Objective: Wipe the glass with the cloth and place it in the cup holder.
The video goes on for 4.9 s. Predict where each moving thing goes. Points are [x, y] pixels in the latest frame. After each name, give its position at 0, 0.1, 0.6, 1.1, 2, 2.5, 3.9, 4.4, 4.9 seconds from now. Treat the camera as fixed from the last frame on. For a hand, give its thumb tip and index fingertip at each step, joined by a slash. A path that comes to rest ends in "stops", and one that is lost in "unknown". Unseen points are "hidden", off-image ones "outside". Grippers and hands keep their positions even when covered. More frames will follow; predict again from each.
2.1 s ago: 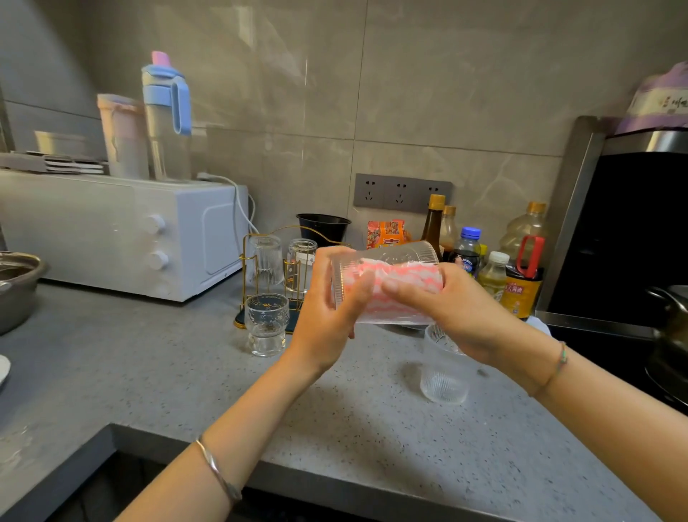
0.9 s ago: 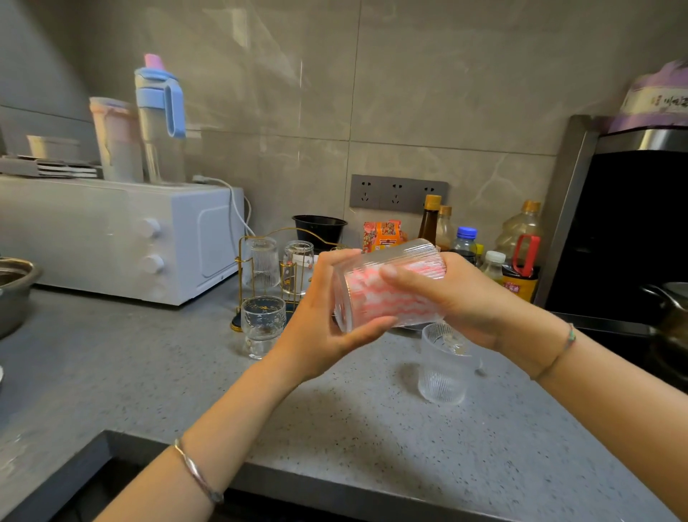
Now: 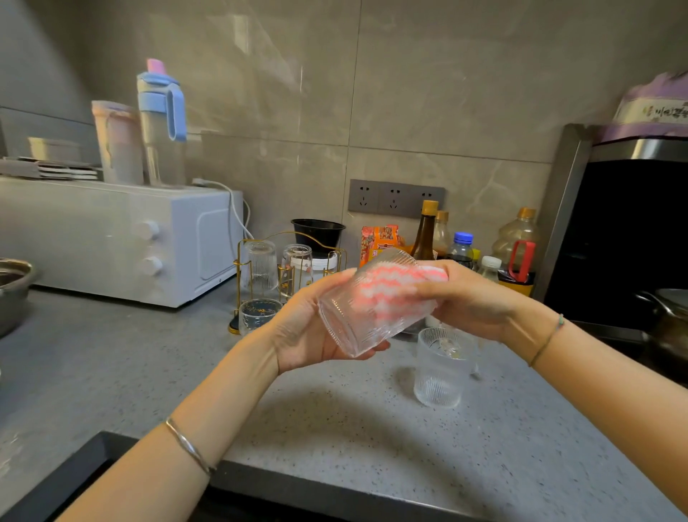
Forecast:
ribbed clear glass: [376, 303] [371, 300] [359, 288] [356, 288] [346, 263] [344, 261] [364, 304] [389, 294] [375, 291]
pink and white striped cloth: [393, 287] [400, 277] [380, 248] [382, 259] [376, 268] [374, 274] [408, 278] [419, 274] [417, 271]
left hand: [365, 280]/[386, 296] [361, 273]/[380, 294] [343, 256]/[379, 275] [345, 263]/[375, 277] [333, 236]/[389, 262] [329, 235]/[393, 259] [356, 280]/[387, 298] [424, 331]/[389, 285] [363, 282]/[407, 290]
right hand: [394, 298]/[379, 277] [404, 273]/[386, 260] [367, 277]/[364, 247] [381, 267]/[364, 243] [371, 296]/[366, 253] [371, 302]/[366, 255] [402, 238]/[382, 290] [399, 244]/[406, 285] [422, 226]/[409, 271]

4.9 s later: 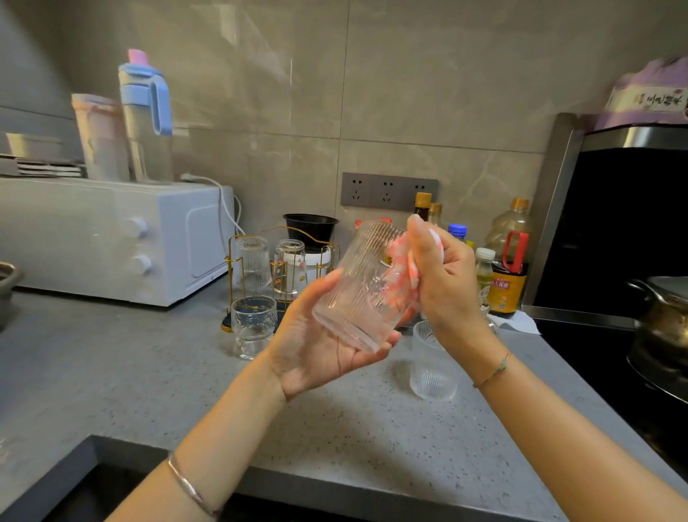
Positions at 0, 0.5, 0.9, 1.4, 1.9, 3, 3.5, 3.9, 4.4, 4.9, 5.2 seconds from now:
ribbed clear glass: [368, 285] [369, 276] [376, 272] [375, 273] [366, 278] [360, 272] [349, 284] [307, 329] [291, 350] [321, 309] [338, 258]
pink and white striped cloth: [411, 264] [415, 254] [413, 251] [410, 247] [404, 246] [403, 239] [397, 259] [385, 321] [357, 395] stops
left hand: [355, 276]/[400, 283] [366, 274]/[405, 284] [409, 308]/[376, 248] [399, 292]/[381, 257] [368, 280]/[378, 272] [354, 256]/[390, 271] [355, 287]/[376, 290] [308, 305]/[318, 323] [287, 328]/[315, 352] [308, 284]/[353, 306] [329, 236]/[357, 265]
right hand: [415, 217]/[403, 264] [415, 198]/[413, 260] [412, 214]/[411, 264] [407, 207]/[406, 258] [400, 210]/[395, 263] [398, 197]/[404, 255] [394, 218]/[391, 276] [395, 288]/[377, 318] [341, 357]/[343, 345] [301, 347]/[345, 280] [330, 281]/[365, 245]

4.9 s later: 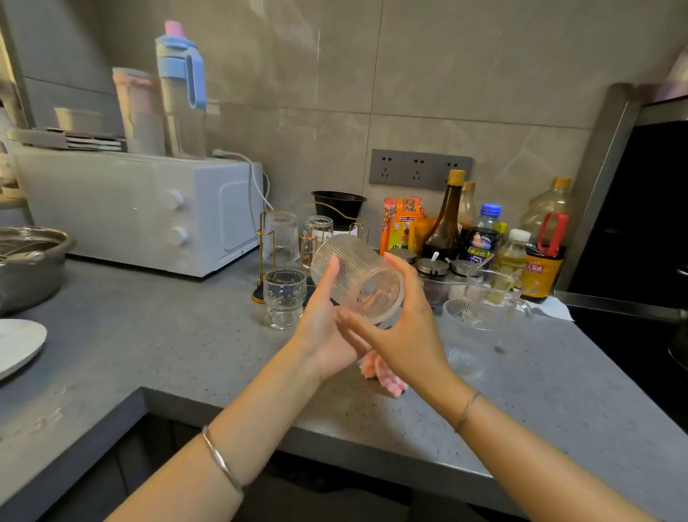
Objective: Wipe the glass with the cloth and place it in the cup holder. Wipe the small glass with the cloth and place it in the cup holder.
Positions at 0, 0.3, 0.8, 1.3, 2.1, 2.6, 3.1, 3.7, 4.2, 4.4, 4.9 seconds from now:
ribbed clear glass: [358, 278] [373, 229] [382, 168] [362, 207] [356, 242] stops
pink and white striped cloth: [384, 373] [384, 373] [384, 373] [384, 373] [384, 373] [384, 373] [384, 373] [384, 373] [384, 373] [383, 364] [389, 336]
left hand: [343, 254]/[385, 279] [364, 209]/[389, 240] [345, 168]/[347, 180] [343, 188]/[341, 193] [340, 192]/[335, 193] [344, 190]/[337, 202] [348, 188]/[338, 212] [361, 236]/[360, 230] [368, 317]/[363, 332] [364, 327]/[366, 341] [370, 335]/[373, 327]
right hand: [336, 314]/[380, 252] [363, 253]/[399, 219] [386, 150]/[399, 154] [352, 185]/[368, 192] [350, 230]/[350, 223] [348, 228]/[344, 223] [357, 200]/[356, 202] [382, 208]/[376, 210] [377, 338]/[380, 327] [366, 364]/[391, 358] [401, 332]/[388, 338]

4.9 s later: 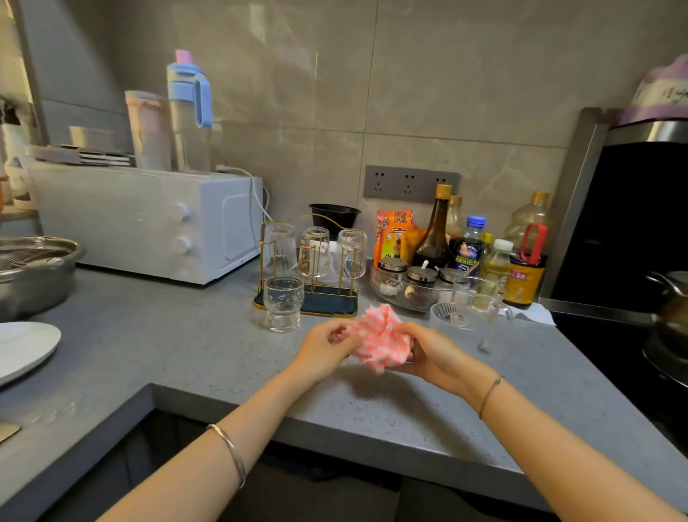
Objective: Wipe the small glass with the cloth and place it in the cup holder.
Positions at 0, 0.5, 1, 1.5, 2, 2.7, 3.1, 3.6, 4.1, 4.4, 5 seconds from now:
pink and white striped cloth: [381, 338] [357, 341] [350, 323] [348, 313] [381, 291] [370, 279] [362, 277] [353, 283] [371, 283] [367, 283] [365, 277]
small clear textured glass: [283, 303] [283, 303] [283, 300] [283, 306] [338, 274] [350, 295] [351, 299] [347, 290] [355, 299] stops
left hand: [362, 334]/[365, 328] [349, 325]/[340, 315] [301, 293]/[266, 271] [306, 305]/[268, 288] [337, 252]/[346, 262] [345, 268]/[371, 281] [342, 267]/[368, 272] [332, 266]/[367, 275] [342, 269]/[370, 276] [340, 271]/[366, 277] [345, 268]/[377, 276]
right hand: [391, 332]/[379, 338] [352, 324]/[349, 334] [350, 301]/[343, 299] [367, 291]/[344, 295] [393, 274]/[380, 262] [367, 278]/[359, 263] [355, 285]/[354, 257] [345, 298]/[339, 269] [370, 283]/[377, 253] [366, 286]/[373, 255] [364, 280]/[361, 252]

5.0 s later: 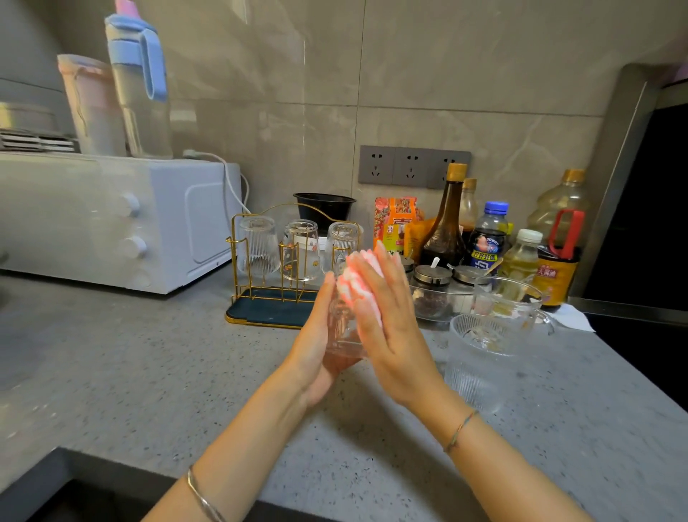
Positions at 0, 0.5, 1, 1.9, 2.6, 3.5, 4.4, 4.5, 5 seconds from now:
pink and white striped cloth: [362, 283] [388, 275] [415, 218] [403, 249] [400, 241] [426, 211] [383, 253] [393, 238] [390, 256]
small clear textured glass: [349, 314] [362, 311] [394, 277] [381, 268] [377, 243] [382, 276] [359, 261] [361, 261] [357, 282]
left hand: [335, 273]/[378, 283] [356, 260]/[394, 267] [381, 228]/[430, 244] [366, 208]/[418, 222] [369, 206]/[419, 219] [361, 236]/[399, 243] [346, 219]/[403, 242] [357, 219]/[403, 235] [352, 228]/[405, 247]
right hand: [361, 291]/[356, 251] [393, 295]/[393, 228] [442, 203]/[427, 151] [419, 229]/[420, 161] [430, 214]/[434, 166] [422, 204]/[413, 171] [371, 290]/[368, 222] [381, 271]/[378, 205] [392, 268]/[398, 203]

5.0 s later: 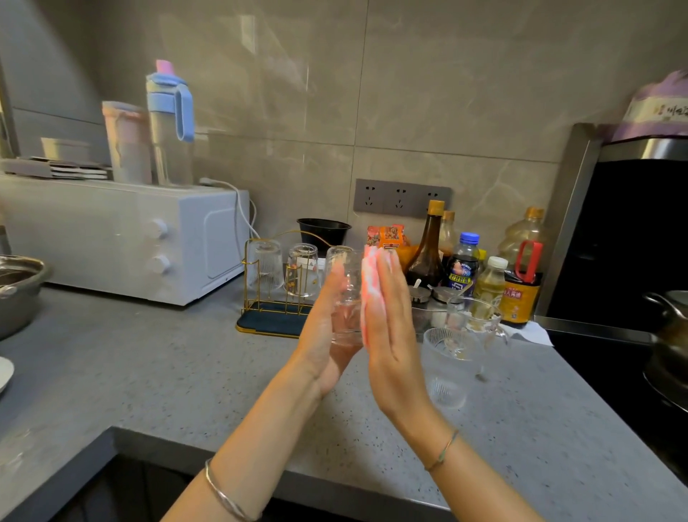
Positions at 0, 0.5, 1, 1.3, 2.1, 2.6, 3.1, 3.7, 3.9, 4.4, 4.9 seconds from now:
pink and white striped cloth: [372, 285] [381, 256] [364, 290] [381, 261] [384, 277] [367, 297] [374, 278] [423, 278] [397, 256] [381, 317] [381, 337]
small clear textured glass: [349, 301] [363, 295] [351, 288] [361, 295] [361, 301] [358, 280] [356, 298] [337, 301] [356, 310] [365, 329] [372, 345]
left hand: [346, 264]/[384, 277] [353, 261]/[390, 278] [341, 259]/[383, 275] [350, 265]/[387, 280] [360, 267]/[398, 277] [350, 259]/[394, 274] [348, 265]/[392, 280] [332, 275]/[354, 289] [355, 286]/[369, 296] [363, 304]/[377, 320] [382, 319]/[386, 337]
right hand: [373, 294]/[378, 250] [388, 253]/[384, 219] [354, 315]/[349, 269] [392, 257]/[390, 218] [372, 287]/[371, 248] [357, 312]/[369, 263] [368, 285]/[368, 244] [429, 253]/[426, 261] [386, 239]/[386, 257] [381, 256]/[386, 322] [374, 354]/[365, 340]

